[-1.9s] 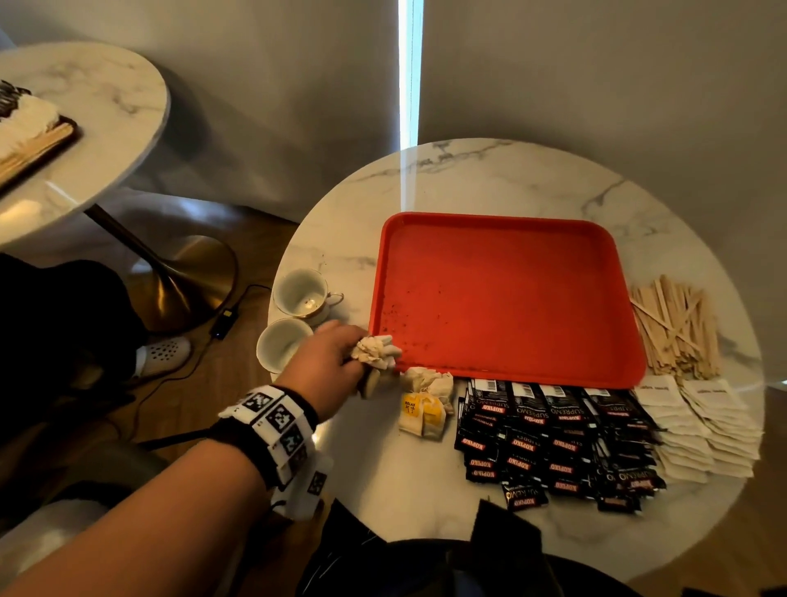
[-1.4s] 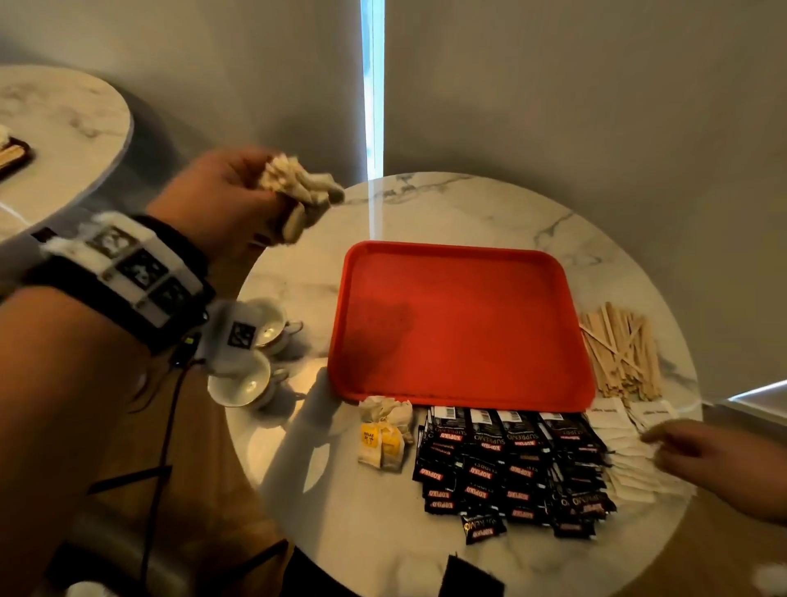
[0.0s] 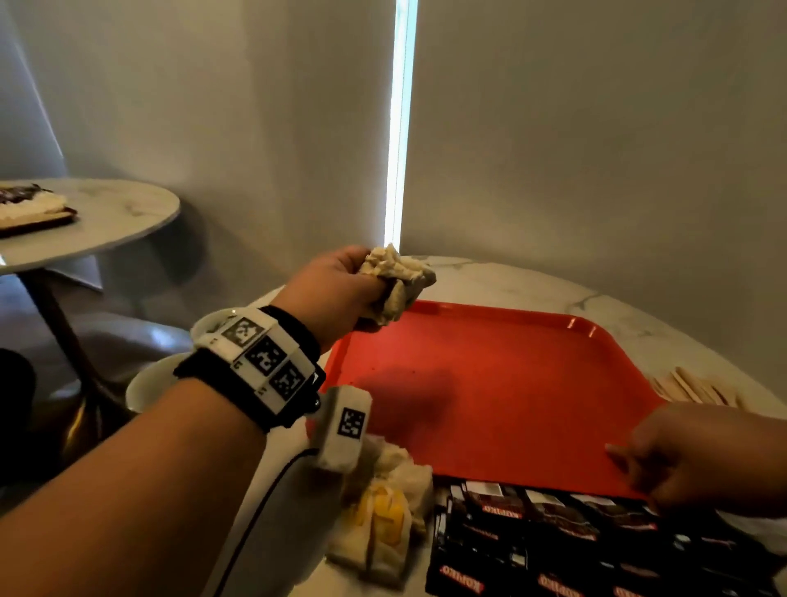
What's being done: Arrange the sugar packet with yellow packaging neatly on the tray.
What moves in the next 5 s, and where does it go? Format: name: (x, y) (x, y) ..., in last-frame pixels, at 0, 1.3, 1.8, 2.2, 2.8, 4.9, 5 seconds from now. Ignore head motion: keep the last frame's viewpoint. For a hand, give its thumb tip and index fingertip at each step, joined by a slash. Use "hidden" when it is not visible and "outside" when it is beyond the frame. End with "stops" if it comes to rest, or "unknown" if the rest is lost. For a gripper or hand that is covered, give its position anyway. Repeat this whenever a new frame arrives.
bunch of white tea bags: (396, 279) (391, 252) (370, 249) (361, 253) (364, 274) (298, 240) (294, 238)
left hand: (385, 284)/(403, 269) (367, 276)/(356, 249) (356, 243)/(400, 240) (364, 256)/(377, 243) (369, 265)/(379, 255) (313, 239)/(305, 231) (311, 236)/(303, 230)
right hand: (648, 504)/(636, 501) (400, 271)/(381, 261) (369, 266)/(355, 265) (347, 292)/(358, 259) (369, 281)/(383, 262) (389, 317)/(370, 306) (390, 307)/(379, 302)

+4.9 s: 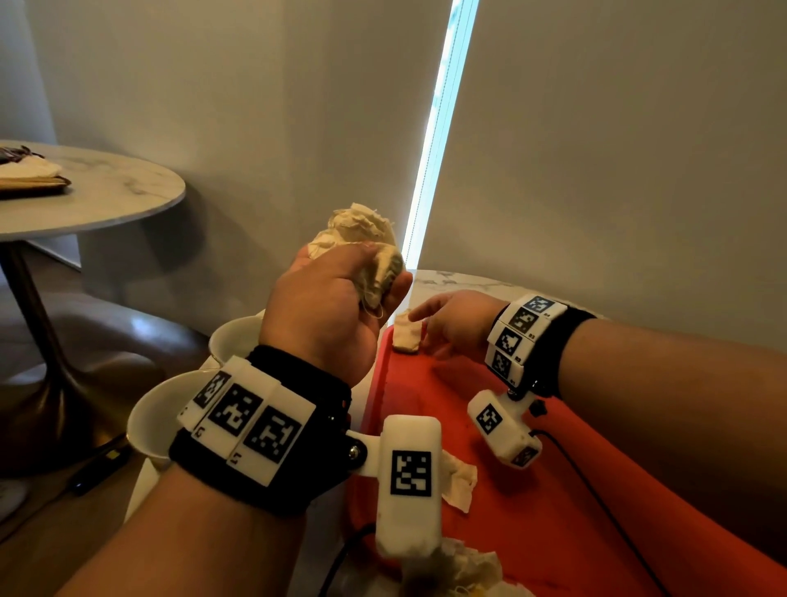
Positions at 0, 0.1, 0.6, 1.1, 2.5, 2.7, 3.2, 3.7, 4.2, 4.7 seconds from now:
bunch of white tea bags: (362, 246) (359, 244) (352, 242) (359, 250) (371, 259) (374, 265) (404, 285) (408, 291) (402, 288) (405, 299)
white tea bag: (457, 481) (457, 481) (444, 474) (453, 401) (401, 345) (401, 345) (418, 357) (418, 357) (418, 357) hidden
left hand: (381, 247)/(370, 236) (379, 243)/(372, 235) (369, 239)/(364, 228) (374, 247)/(373, 236) (382, 259)/(373, 245) (388, 263)/(377, 249) (419, 285)/(426, 274) (423, 293)/(421, 276) (424, 288)/(428, 274) (413, 298)/(420, 286)
right hand: (430, 340)/(408, 326) (434, 330)/(422, 323) (448, 477)/(461, 450) (463, 395)/(459, 394) (406, 347)/(400, 347) (411, 342)/(402, 345) (418, 278)/(429, 266) (430, 299)/(433, 288) (433, 287)/(438, 279) (447, 269)/(440, 264)

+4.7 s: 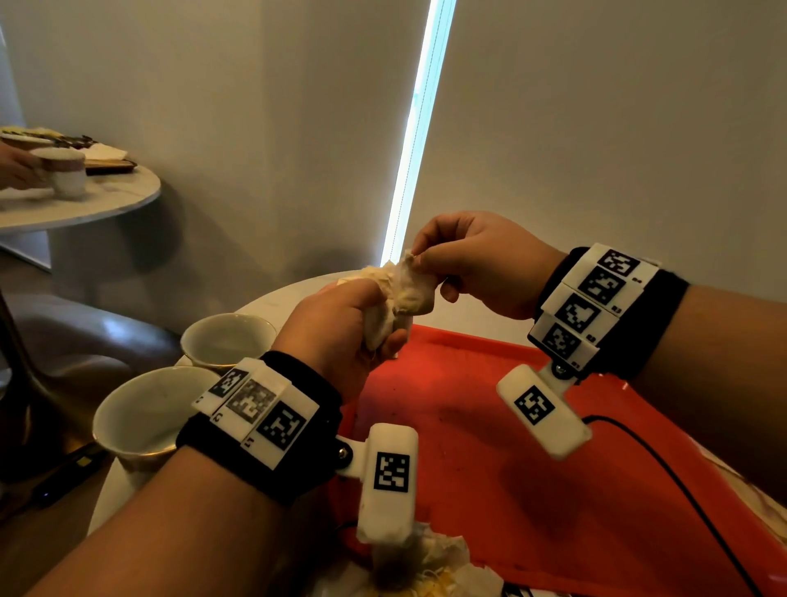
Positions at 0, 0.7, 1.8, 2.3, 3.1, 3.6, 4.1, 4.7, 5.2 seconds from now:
bunch of white tea bags: (379, 295) (336, 254) (350, 264) (368, 272) (365, 274) (355, 270) (348, 262) stops
white tea bag: (413, 287) (392, 331) (378, 347) (388, 345) (388, 345) (388, 345) hidden hidden hidden
white tea bag: hidden hidden hidden hidden (413, 282) (411, 286) (388, 358) (381, 345) (375, 356)
left hand: (386, 294)/(394, 282) (343, 250)/(340, 243) (353, 259)/(352, 257) (370, 271)/(373, 264) (375, 274)/(384, 273) (367, 270)/(362, 261) (358, 264)/(354, 256) (363, 265)/(358, 262) (366, 265)/(362, 263)
right hand: (420, 265)/(413, 260) (404, 316)/(387, 312) (385, 337)/(376, 337) (412, 246)/(403, 252) (409, 292)/(399, 264) (427, 278)/(417, 268) (396, 344)/(384, 340) (392, 341)/(378, 321) (387, 348)/(385, 352)

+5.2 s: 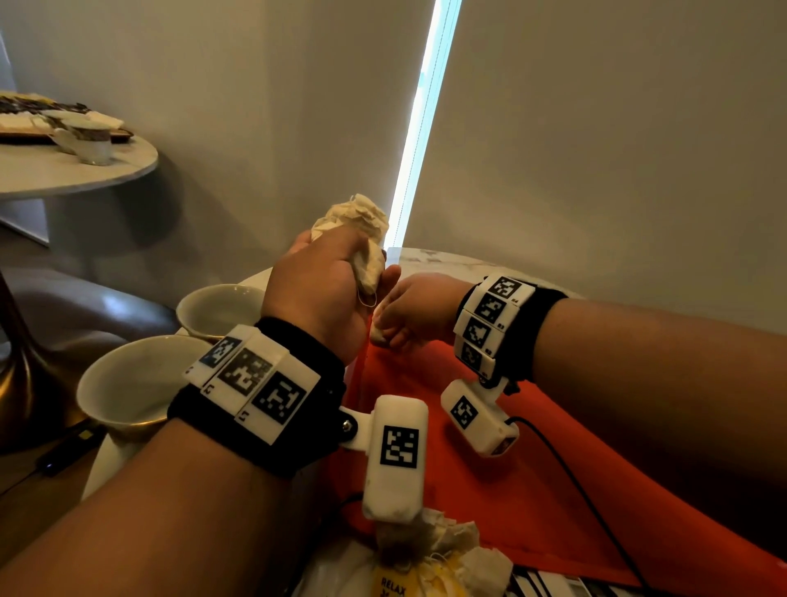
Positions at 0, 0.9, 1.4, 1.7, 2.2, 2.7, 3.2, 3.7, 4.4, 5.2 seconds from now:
bunch of white tea bags: (355, 234) (403, 258) (397, 265) (383, 255) (365, 245) (344, 220) (341, 218) (349, 234) (367, 245) (378, 252)
white tea bag: (379, 332) (389, 332) (398, 332) (398, 332) (398, 332) hidden hidden hidden hidden hidden
white tea bag: hidden hidden hidden (423, 276) (426, 276) (401, 322) (382, 329) (374, 335) (388, 327) (388, 327)
left hand: (372, 234)/(367, 233) (404, 262)/(414, 253) (410, 252)/(414, 246) (411, 274)/(410, 254) (384, 259)/(373, 237) (356, 209)/(358, 224) (350, 219)/(353, 217) (343, 242)/(355, 225) (362, 247)/(386, 235) (380, 256)/(386, 241)
right hand: (391, 325)/(389, 328) (435, 216)/(443, 232) (415, 274)/(412, 247) (421, 275)/(417, 258) (431, 264)/(431, 259) (406, 305)/(398, 305) (395, 318)/(386, 311) (378, 320)/(375, 333) (391, 297)/(389, 304) (402, 241)/(404, 238)

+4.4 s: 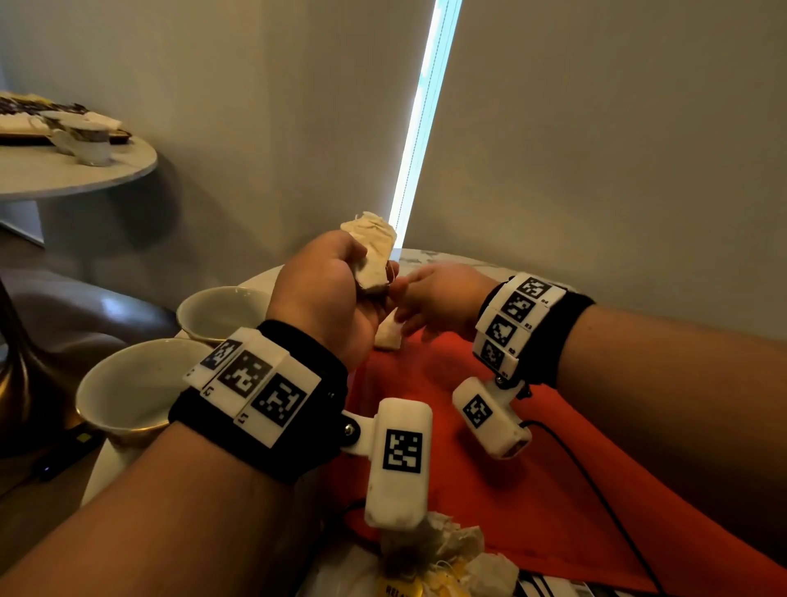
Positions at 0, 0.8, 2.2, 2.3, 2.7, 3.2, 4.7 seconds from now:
bunch of white tea bags: (370, 249) (381, 255) (353, 231) (343, 221) (345, 219) (345, 221) (357, 245)
white tea bag: hidden hidden (432, 231) (434, 245) (388, 339) stops
left hand: (365, 250)/(390, 238) (383, 260)/(389, 244) (362, 236)/(355, 226) (353, 229)/(346, 220) (351, 223)/(344, 219) (350, 225)/(342, 220) (376, 243)/(373, 235)
right hand: (394, 300)/(392, 307) (405, 244)/(407, 241) (445, 213)/(446, 204) (443, 232)/(438, 216) (394, 329)/(384, 322) (389, 301)/(387, 298) (417, 229)/(407, 220)

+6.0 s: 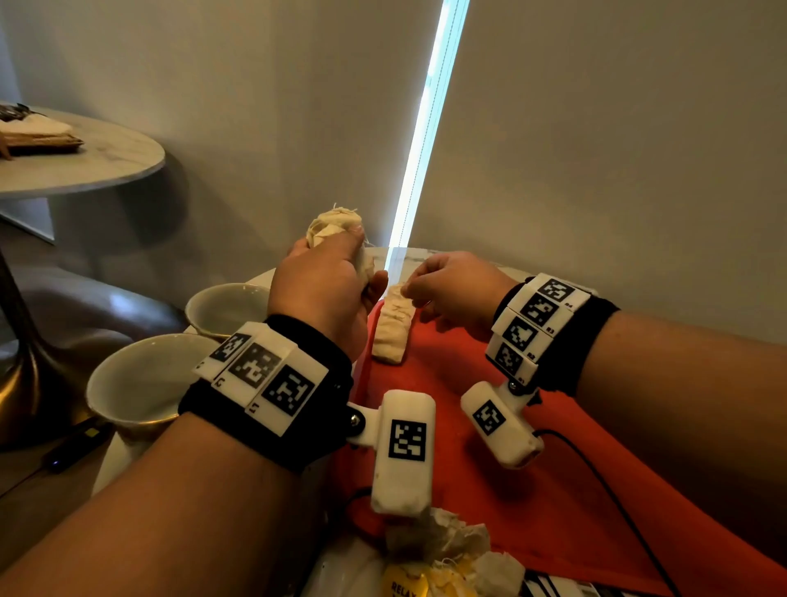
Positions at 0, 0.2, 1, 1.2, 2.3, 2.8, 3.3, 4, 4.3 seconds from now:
bunch of white tea bags: (336, 230) (342, 235) (384, 260) (391, 253) (333, 228) (332, 225) (339, 231) (360, 246) (381, 246)
white tea bag: hidden hidden hidden hidden (426, 287) (389, 347) (389, 342) (379, 345) (391, 341)
left hand: (355, 223)/(346, 227) (363, 223)/(355, 231) (388, 269)/(395, 259) (397, 261)/(401, 247) (352, 233)/(349, 237) (351, 236)/(348, 235) (354, 235)/(353, 239) (360, 252)/(381, 254) (376, 251)/(378, 242)
right hand: (404, 292)/(406, 292) (385, 325)/(381, 327) (433, 224)/(430, 217) (403, 241)/(407, 219) (432, 267)/(428, 260) (392, 331)/(385, 323) (395, 313)/(395, 307) (384, 343)/(377, 345) (427, 224)/(420, 243)

